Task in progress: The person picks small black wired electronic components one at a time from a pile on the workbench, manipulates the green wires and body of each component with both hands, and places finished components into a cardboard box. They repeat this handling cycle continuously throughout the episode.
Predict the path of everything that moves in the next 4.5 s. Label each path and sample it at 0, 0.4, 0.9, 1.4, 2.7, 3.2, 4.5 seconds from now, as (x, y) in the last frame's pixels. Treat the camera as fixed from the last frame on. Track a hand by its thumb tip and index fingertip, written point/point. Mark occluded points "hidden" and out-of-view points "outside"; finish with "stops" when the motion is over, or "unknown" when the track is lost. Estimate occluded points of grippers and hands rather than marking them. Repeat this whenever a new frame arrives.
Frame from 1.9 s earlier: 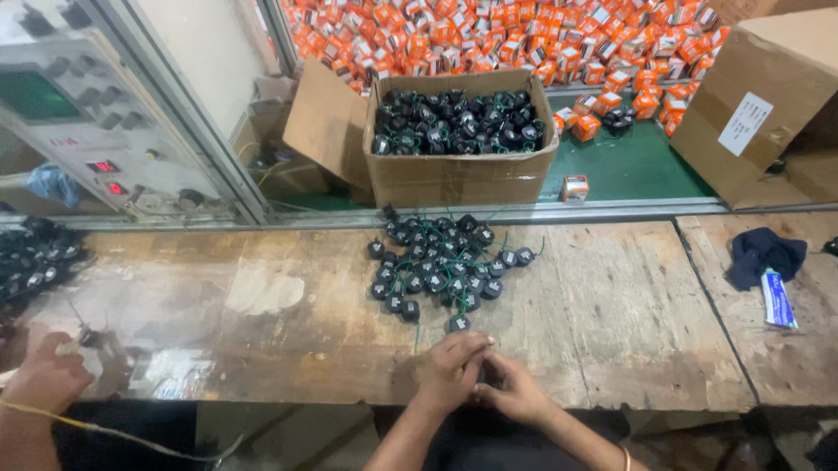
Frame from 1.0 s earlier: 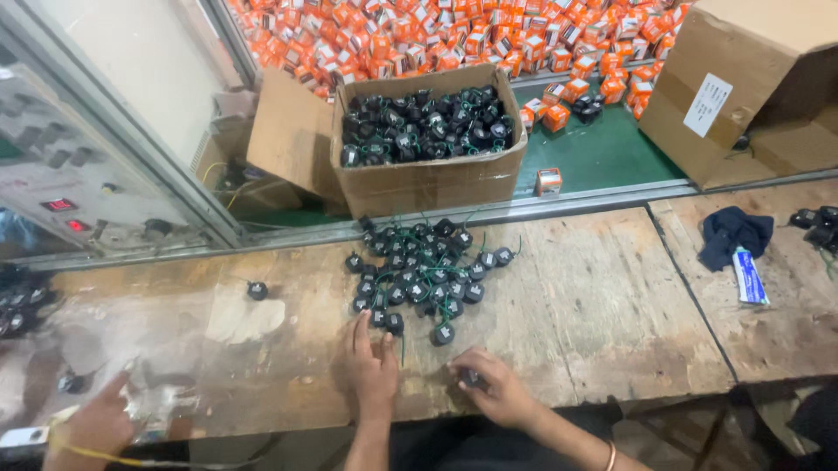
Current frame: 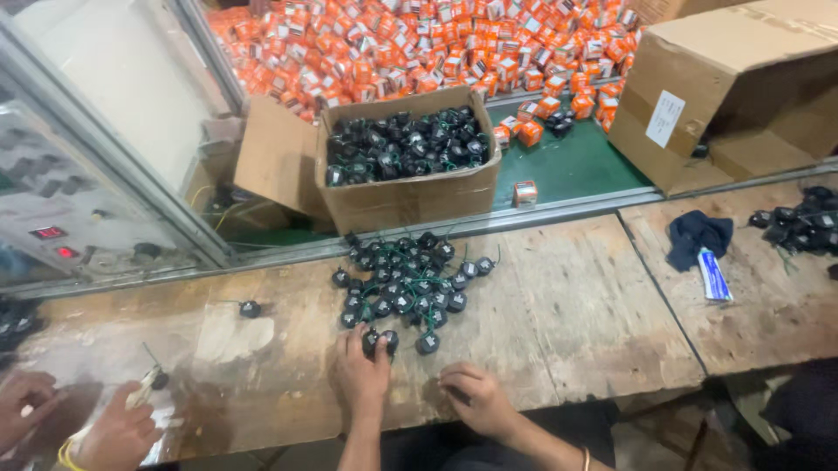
black component with green wire: (457, 391) (453, 388) (458, 380) (459, 390) (466, 367) (466, 375) (484, 382)
black component with green wire: (371, 341) (360, 343) (453, 378) hidden hidden hidden hidden
left hand: (382, 339)/(365, 328) (371, 332)/(365, 336) (452, 360)/(449, 353) (452, 379)/(436, 377) (429, 363)/(423, 347) (452, 382)/(443, 373) (476, 372)/(469, 350)
right hand: (446, 391)/(443, 383) (440, 390)/(439, 379) (451, 395)/(443, 365) (447, 399)/(445, 384) (458, 381)/(451, 359) stops

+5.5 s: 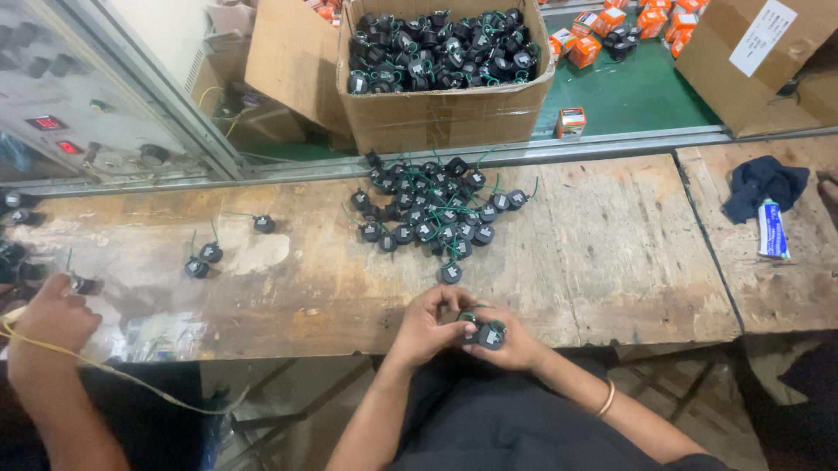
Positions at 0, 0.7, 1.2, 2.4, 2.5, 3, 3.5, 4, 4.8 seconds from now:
black component with green wire: (490, 335) (497, 100) hidden hidden hidden hidden hidden hidden hidden
black component with green wire: hidden hidden hidden (374, 281) (404, 289) (468, 307) (471, 324) (477, 330) (473, 333)
left hand: (467, 328)/(455, 318) (405, 275)/(395, 262) (398, 271)/(374, 250) (375, 272)/(372, 256) (408, 283)/(413, 274) (456, 306)/(462, 297) (466, 318)/(448, 314) (377, 296)/(367, 287) (284, 203)/(246, 200)
right hand: (470, 349)/(467, 322) (471, 112)/(484, 77) (492, 190)/(498, 167) (470, 315)/(477, 265) (468, 325)/(481, 255) (463, 320)/(459, 292) (465, 337)/(461, 314) (470, 334)/(456, 321) (460, 337)/(452, 329)

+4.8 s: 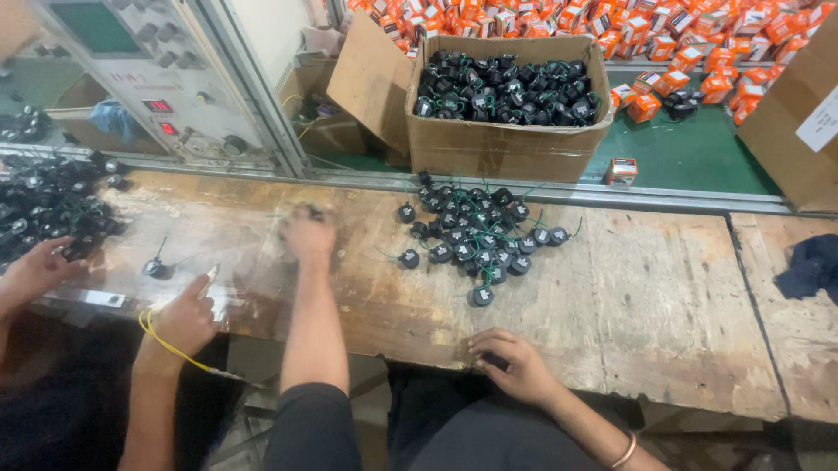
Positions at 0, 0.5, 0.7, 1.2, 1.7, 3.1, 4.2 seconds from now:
black component with green wire: (494, 361) (493, 367) (477, 359) (511, 341) (500, 346) (494, 356) (498, 348)
black component with green wire: (409, 258) (409, 258) (409, 258) (470, 317) (487, 341) (487, 353) hidden
left hand: (335, 206)/(302, 198) (425, 252)/(408, 228) (463, 326)/(449, 294) (469, 307)/(468, 287) (482, 341)/(474, 332) (497, 349)/(491, 332) (406, 271)/(393, 258)
right hand: (479, 363)/(474, 353) (479, 370)/(473, 362) (474, 363)/(465, 353) (493, 352)/(499, 309) (485, 358)/(484, 335) (488, 373)/(481, 347) (486, 358)/(476, 333)

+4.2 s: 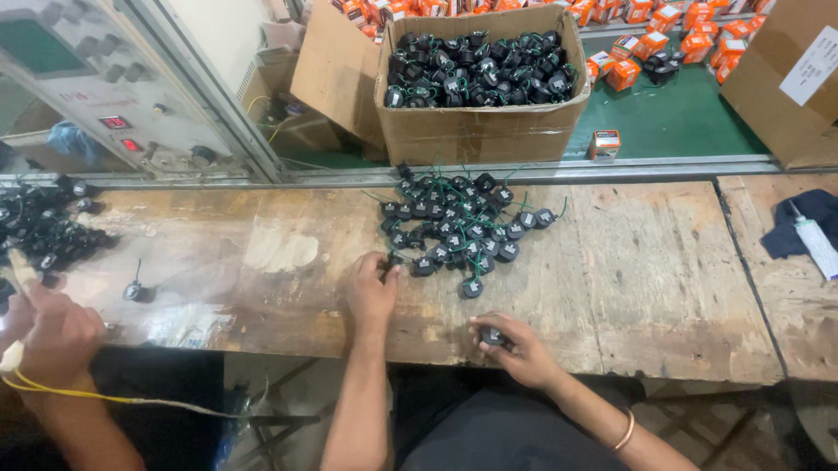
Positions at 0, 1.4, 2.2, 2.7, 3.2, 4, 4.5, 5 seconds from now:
black component with green wire: (494, 336) (505, 327) (511, 340) (511, 338) (504, 343) (504, 325) (511, 323) (512, 323)
black component with green wire: (389, 263) (504, 326) hidden hidden hidden hidden hidden hidden
black component with green wire: (423, 266) (423, 266) (423, 277) (380, 288) (490, 339) (491, 315) hidden hidden
black component with green wire: hidden hidden hidden hidden hidden (395, 245) (396, 267) (379, 284)
left hand: (396, 267)/(381, 255) (421, 287)/(414, 281) (420, 298)/(431, 287) (400, 300)/(401, 292) (491, 320)/(497, 314) (383, 262)/(367, 243) (403, 277)/(397, 271) (392, 284)/(382, 274)
right hand: (483, 347)/(471, 323) (487, 347)/(489, 324) (484, 355)/(498, 342) (482, 347)/(488, 331) (477, 352)/(481, 325) (488, 337)/(477, 310) (501, 333)/(488, 307) (501, 334)/(488, 309)

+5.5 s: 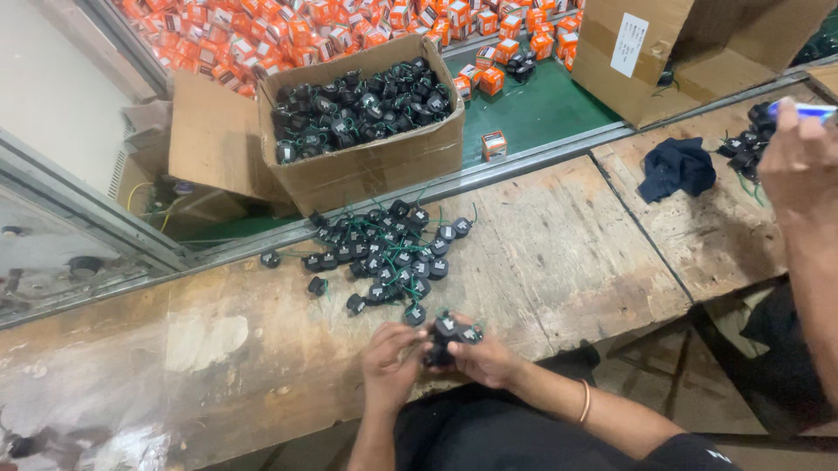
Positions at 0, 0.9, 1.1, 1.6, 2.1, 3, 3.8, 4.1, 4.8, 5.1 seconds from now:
black component with green wire: (461, 335) (462, 330) (462, 329) (455, 330) (454, 335) (451, 332) (447, 341) (443, 335) (456, 332) (458, 336)
black component with green wire: (355, 304) (355, 304) (354, 314) (338, 348) (428, 342) hidden hidden hidden hidden hidden
black component with green wire: (317, 285) (317, 285) (317, 285) (317, 285) (317, 285) (317, 285) (352, 322) (365, 330) (434, 337) (439, 334)
left hand: (421, 347)/(416, 335) (341, 328)/(328, 302) (363, 329)/(358, 319) (345, 353)/(338, 337) (426, 350)/(424, 334) (345, 315)/(336, 307) (363, 322)/(349, 309) (367, 333)/(361, 323) (439, 349)/(436, 340) (441, 345)/(436, 344)
right hand: (452, 347)/(434, 325) (457, 339)/(442, 317) (459, 336)/(443, 315) (456, 333)/(441, 315) (444, 356)/(429, 318) (455, 340)/(440, 311) (448, 349)/(430, 320) (453, 340)/(431, 306) (452, 352)/(440, 309) (453, 361)/(437, 311)

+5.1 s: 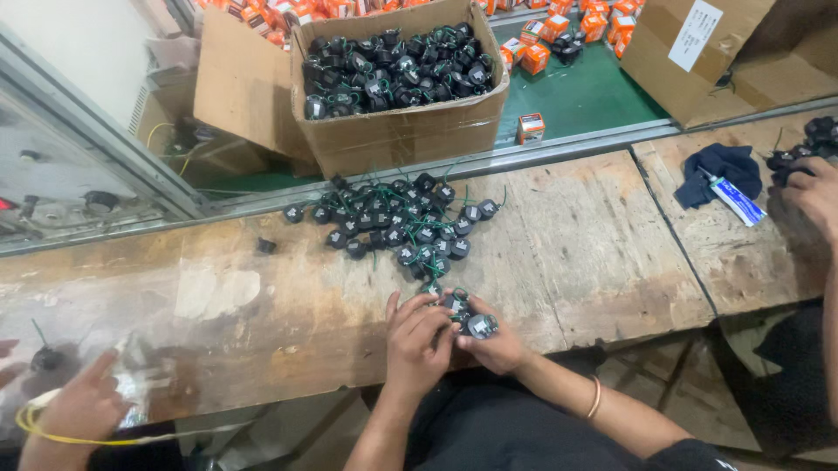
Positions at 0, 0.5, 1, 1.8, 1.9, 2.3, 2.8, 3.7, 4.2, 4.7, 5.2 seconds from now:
black component with green wire: (469, 318) (458, 132) hidden hidden hidden hidden hidden hidden hidden hidden hidden
black component with green wire: hidden (387, 310) (386, 306) (470, 333) (467, 332) (463, 338) (466, 330) (467, 323) (464, 334) (470, 326) (477, 331)
black component with green wire: (266, 245) (266, 245) (266, 245) (317, 236) (323, 235) (352, 306) (387, 312) (459, 325) hidden hidden hidden
black component with green wire: hidden hidden hidden hidden hidden (372, 306) (369, 306) (369, 306) (369, 306) (366, 309) (467, 331)
left hand: (452, 326)/(448, 324) (399, 301)/(392, 291) (401, 297)/(398, 292) (318, 231)/(277, 217) (337, 227)/(317, 213) (371, 298)/(350, 287) (341, 307)/(337, 281) (457, 337)/(453, 331) (351, 322)/(350, 297) (376, 308)/(369, 291) (463, 315)/(461, 307)
right hand: (461, 342)/(449, 291) (470, 129)/(466, 100) (400, 64)/(401, 48) (459, 344)/(450, 337) (455, 343)/(447, 335) (451, 350)/(443, 342) (452, 341)/(443, 328) (457, 337)/(448, 317) (457, 346)/(444, 319) (459, 340)/(451, 311) (461, 343)/(453, 326)

